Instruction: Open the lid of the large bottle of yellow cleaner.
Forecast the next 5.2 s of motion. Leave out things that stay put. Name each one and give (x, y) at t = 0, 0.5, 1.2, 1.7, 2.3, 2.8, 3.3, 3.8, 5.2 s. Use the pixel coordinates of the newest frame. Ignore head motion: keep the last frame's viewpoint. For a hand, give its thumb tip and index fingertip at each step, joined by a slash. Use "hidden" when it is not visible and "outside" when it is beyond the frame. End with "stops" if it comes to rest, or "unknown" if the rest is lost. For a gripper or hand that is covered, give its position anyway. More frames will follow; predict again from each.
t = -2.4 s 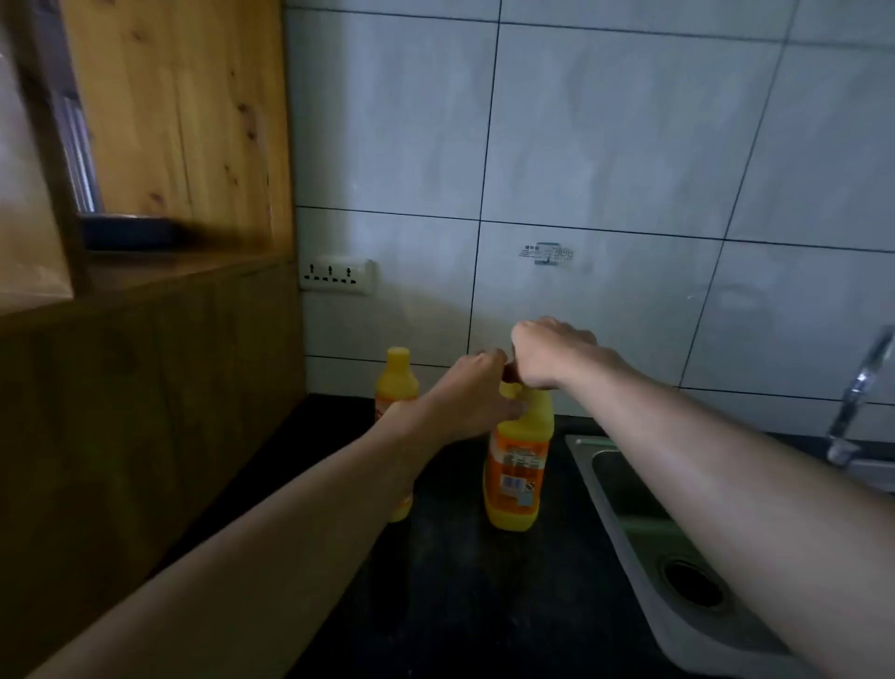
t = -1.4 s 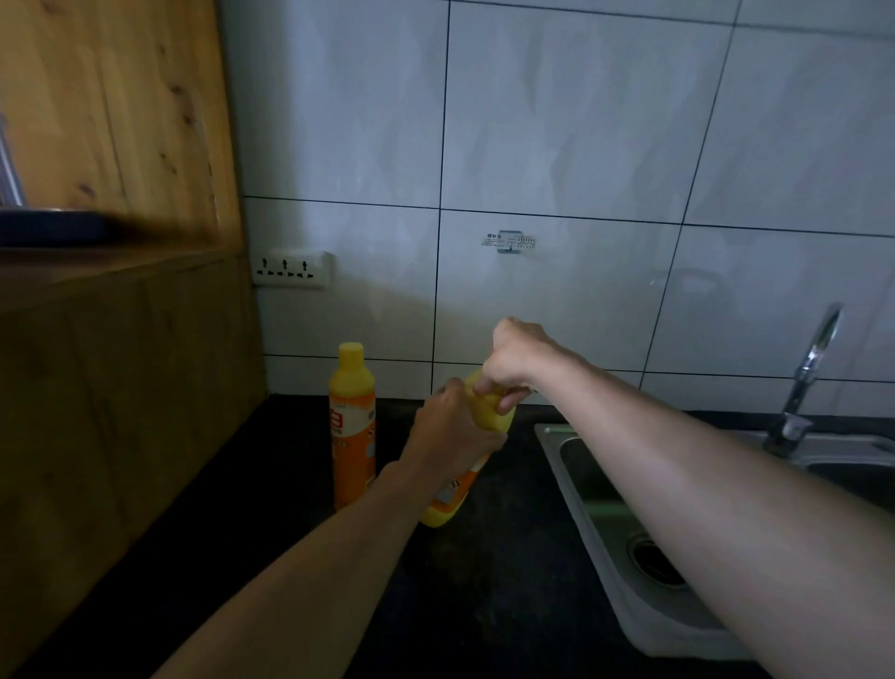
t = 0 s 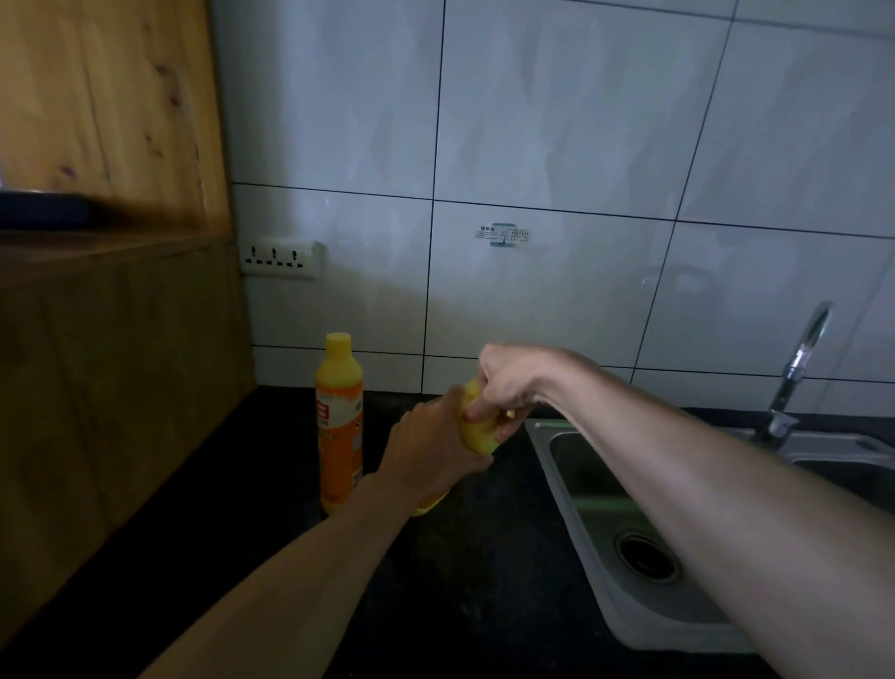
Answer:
large yellow cleaner jug: (459, 445) (442, 460) (435, 462) (444, 457) (446, 448) (494, 434) (478, 439) (470, 442) (477, 447)
left hand: (496, 454)/(473, 396) (490, 482)/(487, 409) (484, 494)/(486, 420) (494, 484)/(492, 406) (481, 481)/(504, 417) (515, 449)/(487, 403) (487, 451)/(473, 407) (506, 451)/(469, 393) (490, 468)/(467, 401)
right hand: (462, 413)/(480, 407) (502, 461)/(495, 429) (490, 456)/(482, 430) (507, 447)/(510, 426) (509, 444)/(508, 430) (472, 395)/(515, 397) (490, 412)/(463, 381) (476, 419)/(463, 382) (441, 421)/(475, 396)

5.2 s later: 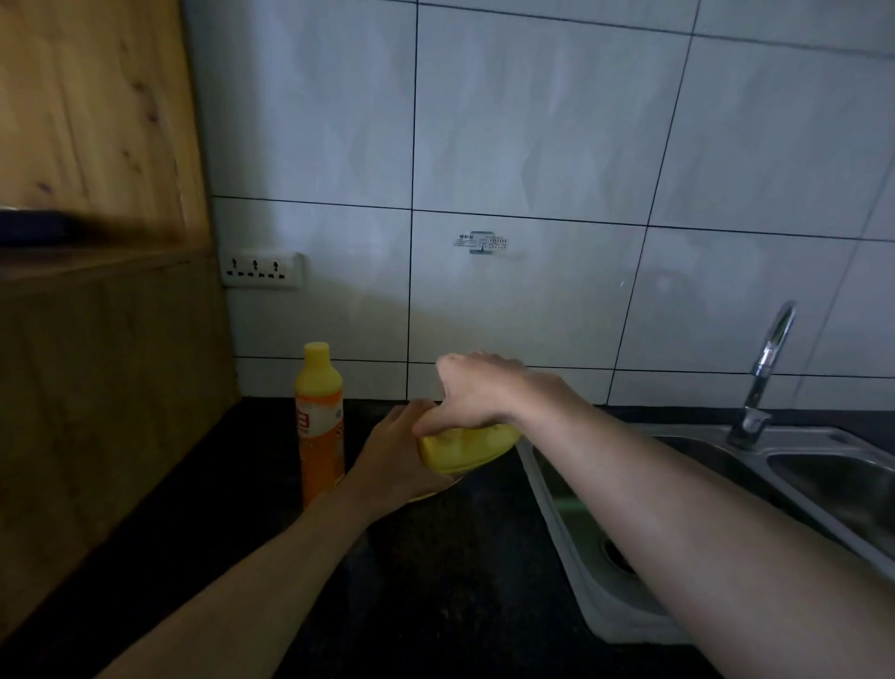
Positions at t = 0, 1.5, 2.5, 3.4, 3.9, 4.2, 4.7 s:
large yellow cleaner jug: (454, 451) (439, 441) (428, 438) (454, 465) (445, 468) (443, 454) (428, 442)
yellow pump lid with white tube: hidden (439, 308) (468, 193) (493, 336) (505, 391) (522, 428) (496, 479)
left hand: (467, 471)/(445, 406) (448, 456)/(411, 404) (441, 437)/(393, 398) (434, 508)/(421, 440) (423, 512)/(414, 439) (434, 484)/(412, 428) (439, 435)/(391, 400)
right hand: (417, 427)/(451, 401) (423, 299)/(448, 300) (474, 148)/(490, 171) (499, 324)/(516, 331) (502, 391)/(513, 397) (516, 423)/(527, 429) (497, 482)/(510, 492)

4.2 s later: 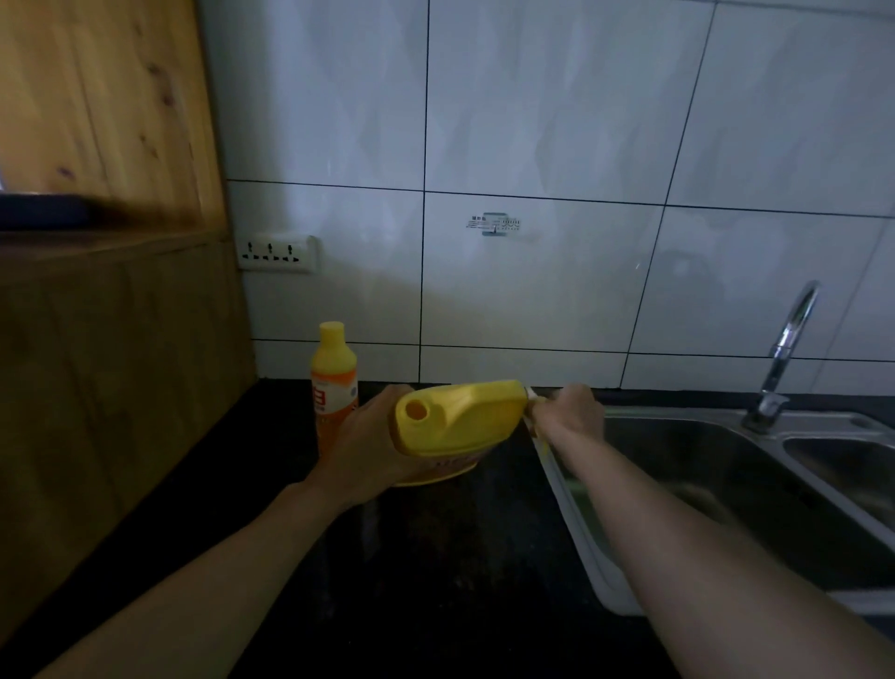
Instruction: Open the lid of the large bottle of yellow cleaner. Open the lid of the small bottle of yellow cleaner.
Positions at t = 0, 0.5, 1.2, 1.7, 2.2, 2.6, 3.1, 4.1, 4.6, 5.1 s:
large yellow cleaner jug: (456, 431) (441, 420) (435, 422) (433, 422) (423, 430) stops
yellow pump lid with white tube: (534, 406) (508, 456) (497, 492) (488, 497) (490, 509) stops
small slim yellow cleaner bottle: (334, 403) (334, 403) (334, 403) (334, 403) (334, 403) (334, 403) (317, 418) (327, 421) stops
left hand: (447, 459)/(425, 406) (452, 413)/(404, 379) (451, 414)/(389, 387) (455, 417)/(390, 389) (397, 350)/(369, 366) (371, 350)/(317, 340) (350, 359)/(335, 353) (360, 395)/(367, 370) (366, 391)/(363, 364) (369, 396)/(363, 379)
right hand: (528, 402)/(539, 409) (509, 460)/(522, 470) (495, 494)/(508, 491) (490, 507)/(500, 492) (480, 385)/(499, 391) (370, 292)/(382, 300) (319, 318)/(336, 316) (312, 338)/(347, 344) (325, 344)/(329, 337) (333, 345)/(343, 345)

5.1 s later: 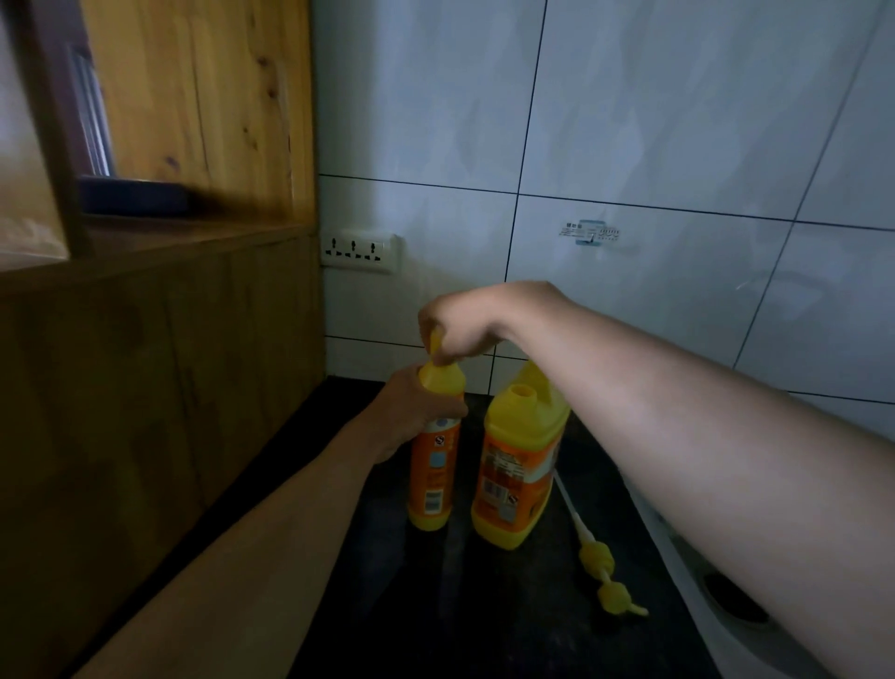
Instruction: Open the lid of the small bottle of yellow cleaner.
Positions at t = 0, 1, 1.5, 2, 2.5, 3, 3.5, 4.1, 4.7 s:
small slim yellow cleaner bottle: (435, 444) (418, 439) (394, 445) (401, 448) (405, 451) (405, 451) (390, 438) (352, 439) (371, 433)
small yellow screw cap: (438, 340) (468, 322) (449, 338) (451, 348) (455, 352) (476, 340) (453, 345) (405, 507) (409, 536)
left hand: (463, 413)/(457, 393) (445, 411)/(431, 388) (437, 418)/(418, 386) (446, 424)/(428, 386) (453, 425)/(431, 387) (454, 425)/(430, 387) (431, 393)/(408, 376) (406, 379)/(376, 372) (423, 366)/(391, 362)
right hand: (434, 356)/(442, 356) (454, 335)/(458, 310) (444, 364)/(436, 332) (441, 371)/(427, 340) (444, 377)/(428, 341) (451, 363)/(438, 360) (441, 347)/(452, 351) (400, 521)/(403, 497) (405, 535)/(405, 497)

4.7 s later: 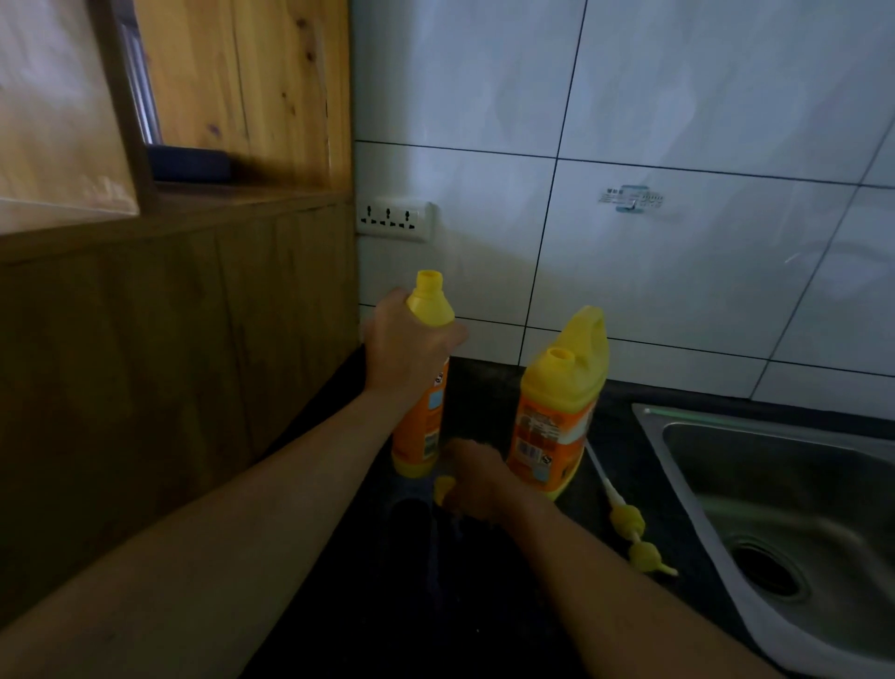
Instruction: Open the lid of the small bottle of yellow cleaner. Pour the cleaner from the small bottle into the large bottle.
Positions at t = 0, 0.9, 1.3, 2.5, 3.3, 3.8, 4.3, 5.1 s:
small slim yellow cleaner bottle: (424, 378) (559, 365) (645, 370) (660, 413) (664, 407) (664, 397) (664, 390) (672, 376)
small yellow screw cap: (445, 490) (461, 500) (461, 500) (461, 500) (461, 500) (461, 500) hidden hidden
left hand: (463, 327)/(432, 322) (608, 245)/(582, 285) (578, 357)/(544, 321) (585, 365)/(562, 351) (581, 367)/(564, 352) (574, 365)/(566, 350) stops
right hand: (441, 490)/(440, 456) (511, 334)/(538, 312) (600, 366)/(618, 334) (616, 428)/(627, 374) (632, 429)/(635, 385) (633, 429)/(631, 380) (635, 423)/(631, 369) (647, 413)/(637, 366)

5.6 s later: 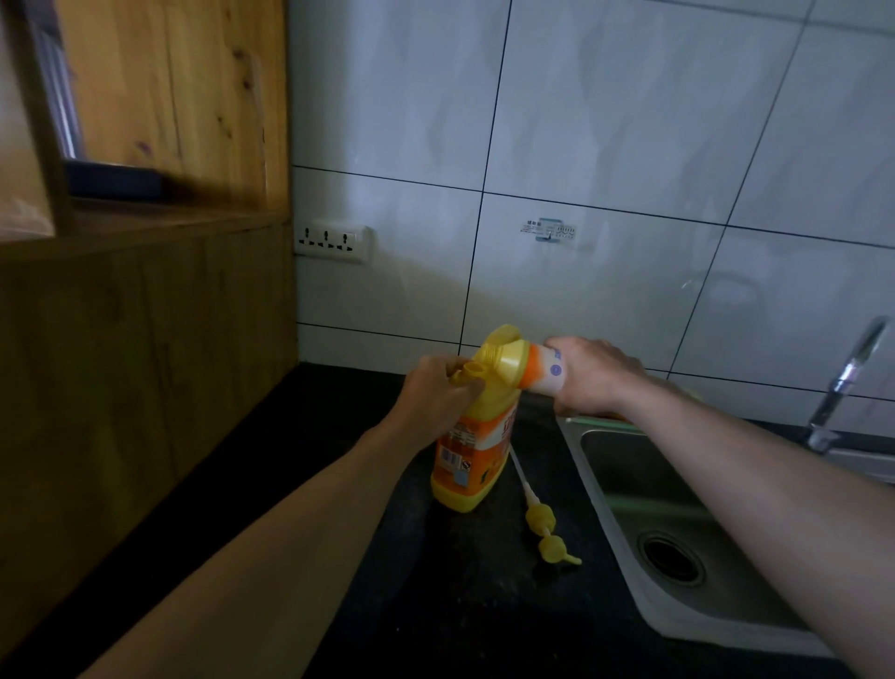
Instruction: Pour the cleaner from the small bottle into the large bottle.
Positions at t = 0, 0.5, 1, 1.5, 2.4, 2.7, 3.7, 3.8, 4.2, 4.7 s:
small slim yellow cleaner bottle: (573, 378) (573, 381) (574, 380) (566, 400) (570, 410) (571, 404) (577, 381) (580, 379) (578, 375) (572, 388)
right hand: (550, 411)/(542, 371) (551, 415)/(545, 375) (549, 411)/(541, 370) (542, 428)/(536, 378) (543, 438)/(540, 387) (546, 433)/(540, 382) (553, 408)/(544, 368) (553, 405)/(544, 367) (552, 400)/(538, 360) (550, 418)/(542, 373)

